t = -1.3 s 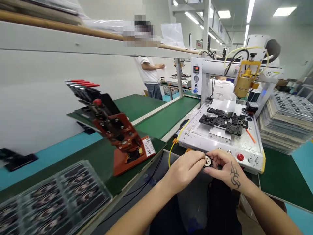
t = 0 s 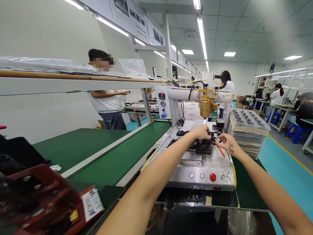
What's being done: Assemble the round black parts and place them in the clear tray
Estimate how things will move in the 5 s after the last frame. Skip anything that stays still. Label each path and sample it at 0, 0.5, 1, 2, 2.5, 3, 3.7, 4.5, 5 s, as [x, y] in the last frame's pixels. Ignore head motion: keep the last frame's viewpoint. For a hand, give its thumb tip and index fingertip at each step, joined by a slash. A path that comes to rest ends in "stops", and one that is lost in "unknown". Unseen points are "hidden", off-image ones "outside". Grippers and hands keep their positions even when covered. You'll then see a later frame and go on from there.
round black part with metal insert: [218, 140] [208, 138] [211, 135] hidden hidden hidden hidden hidden hidden
round black part with metal insert: hidden [192, 137] [183, 159] [165, 213] [166, 213] [174, 214] [182, 223] [182, 227] [183, 228]
small round black cap: hidden hidden hidden hidden hidden [194, 210] [201, 215] [201, 221] [196, 224]
right hand: [214, 142]/[218, 139] [208, 141]/[209, 141] [212, 137]/[213, 135] [177, 206]/[171, 205] [172, 219]/[169, 224] [194, 206]/[194, 206] [201, 209]/[206, 218] [201, 214]/[208, 225] [197, 217]/[203, 229]

